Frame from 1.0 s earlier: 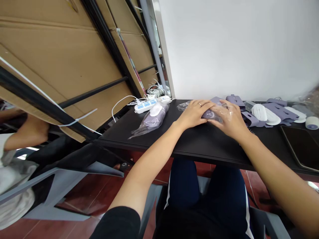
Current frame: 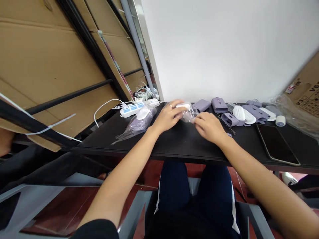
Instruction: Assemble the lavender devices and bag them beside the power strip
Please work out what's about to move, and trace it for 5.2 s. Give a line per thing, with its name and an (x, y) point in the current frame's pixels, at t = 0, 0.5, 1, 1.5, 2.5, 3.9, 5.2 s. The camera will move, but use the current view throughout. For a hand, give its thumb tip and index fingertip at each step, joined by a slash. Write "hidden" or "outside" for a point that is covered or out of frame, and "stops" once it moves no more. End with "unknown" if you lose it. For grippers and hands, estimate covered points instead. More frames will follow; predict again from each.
lavender device in clear plastic bag: (185, 112) (161, 122) (161, 118) (163, 115) stops
lavender device housing: (201, 106) (201, 106) (201, 106) (201, 106) (201, 106) (177, 96) (183, 101)
clear plastic cap: hidden hidden hidden (228, 101) hidden hidden (205, 108)
left hand: (181, 113)/(187, 109) (156, 130)/(160, 133) (156, 137)/(168, 127) (188, 96)/(189, 94) (193, 101)/(193, 99) (178, 92)/(179, 94) (184, 96)/(180, 96)
right hand: (196, 123)/(193, 124) (193, 169)/(186, 165) (203, 138)/(197, 134) (212, 100)/(208, 97) (228, 99)/(229, 102) (223, 107)/(226, 110) (202, 114)/(204, 104)

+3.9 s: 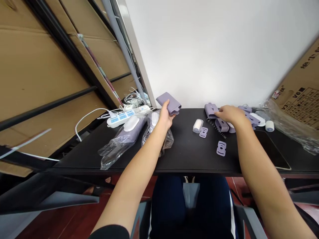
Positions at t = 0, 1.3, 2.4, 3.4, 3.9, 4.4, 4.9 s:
lavender device housing: (169, 104) (176, 108) (181, 106) (191, 116) (190, 114) (193, 113) (181, 111)
small white roller: (198, 125) (198, 125) (195, 110) (203, 108) (195, 105) (188, 101) (180, 98)
clear plastic cap: hidden (199, 117) (200, 124) (200, 124) (200, 124) (200, 124) (200, 121)
left hand: (170, 100)/(171, 101) (177, 104)/(172, 104) (183, 112)/(182, 102) (193, 121)/(194, 110) (194, 119)/(193, 108) (195, 118)/(195, 107) (179, 103)/(175, 96)
right hand: (216, 114)/(218, 116) (195, 122)/(197, 111) (196, 108)/(191, 105) (209, 102)/(204, 105) (198, 107)/(195, 108) (200, 107)/(192, 108) (195, 126)/(195, 115)

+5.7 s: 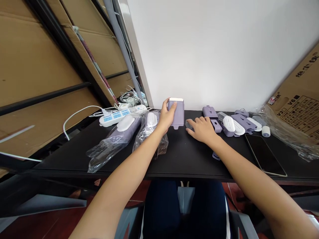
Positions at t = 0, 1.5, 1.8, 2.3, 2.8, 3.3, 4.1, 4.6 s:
lavender device housing: (177, 113) hidden (180, 113) (181, 118) (180, 119) (179, 117) (179, 117) (182, 117)
small white roller: (176, 100) hidden (168, 108) (170, 112) (170, 115) (169, 118) (169, 118) hidden
clear plastic cap: (189, 123) (200, 121) (205, 106) (219, 103) (221, 109) (222, 115) stops
slotted lavender plate: (200, 136) (200, 136) (200, 136) (200, 136) (200, 136) (196, 128) (192, 129) (190, 130)
white oval brush: (229, 123) (229, 123) (229, 123) (229, 123) (229, 123) (229, 123) (229, 123) (226, 118)
right hand: (187, 128)/(188, 121) (201, 125)/(199, 118) (207, 114)/(206, 104) (220, 110)/(221, 100) (207, 123)/(209, 123) (194, 134)/(199, 126) (201, 121)/(203, 120) (224, 113)/(227, 110)

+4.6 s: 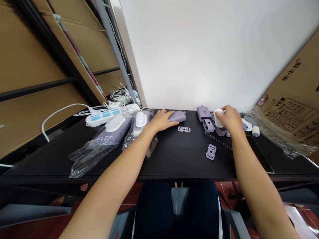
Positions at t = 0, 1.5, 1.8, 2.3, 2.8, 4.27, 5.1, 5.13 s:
lavender device housing: (176, 117) (191, 125) (191, 125) (189, 123) (188, 121) (188, 111) stops
white oval brush: (219, 118) (196, 117) (196, 116) (194, 115) (193, 114) (198, 110) (197, 113) (197, 113)
left hand: (178, 122)/(175, 111) (191, 113)/(196, 123) (192, 113)/(196, 122) (193, 116)/(193, 119) (189, 111)/(192, 117) (190, 111)/(191, 101) stops
right hand: (217, 113)/(221, 111) (201, 105)/(199, 111) (201, 105)/(200, 110) (199, 108)/(198, 108) (195, 111)/(196, 109) (193, 113)/(199, 102) (196, 113)/(199, 104) (196, 113)/(199, 105)

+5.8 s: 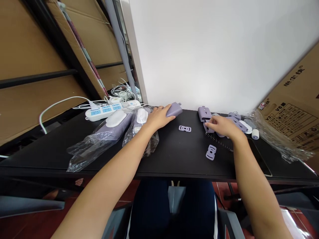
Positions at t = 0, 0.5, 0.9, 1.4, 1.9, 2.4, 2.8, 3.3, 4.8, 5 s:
lavender device housing: (173, 111) (175, 111) (173, 106) (180, 129) (184, 130) stops
small white roller: hidden hidden (172, 116) (169, 131) (171, 136) hidden hidden hidden hidden hidden
slotted lavender plate: (185, 129) (185, 129) (186, 128) (199, 118) (195, 115) (195, 110) (196, 113) (195, 113) (193, 110) (192, 110)
white oval brush: hidden hidden (177, 101) (184, 123) (188, 124) stops
metal coil spring: (219, 142) (201, 127) (205, 123) (209, 118) (205, 117) (203, 117) (202, 117) (201, 118) (199, 112) (199, 115)
left hand: (175, 117)/(170, 105) (177, 118)/(172, 103) (174, 99)/(174, 103) (181, 120)/(178, 123) (194, 116)/(191, 118) (190, 110)/(191, 115) (192, 114)/(192, 116) (191, 115)/(186, 117) (189, 112)/(184, 113) (189, 113)/(188, 108)
right hand: (206, 124)/(211, 127) (200, 131)/(200, 127) (188, 132)/(187, 128) (200, 117)/(201, 116) (196, 116)/(198, 115) unknown

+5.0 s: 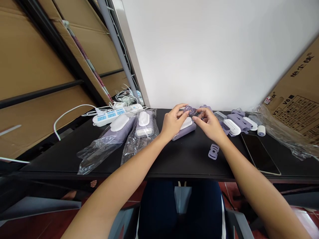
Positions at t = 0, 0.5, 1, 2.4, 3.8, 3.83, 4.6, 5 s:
slotted lavender plate: (189, 110) (192, 112) (193, 113) (193, 113) (194, 119) (194, 119) (194, 119) (192, 115)
metal coil spring: (199, 114) (199, 116) (199, 117) (201, 118) (200, 139) (201, 140) (207, 130) (209, 118)
left hand: (189, 112)/(188, 108) (190, 115)/(191, 110) (190, 115)/(193, 112) (192, 117)/(194, 111) (194, 119)/(195, 112) (194, 119)/(195, 112) (193, 118)/(196, 111) (190, 113)/(192, 109)

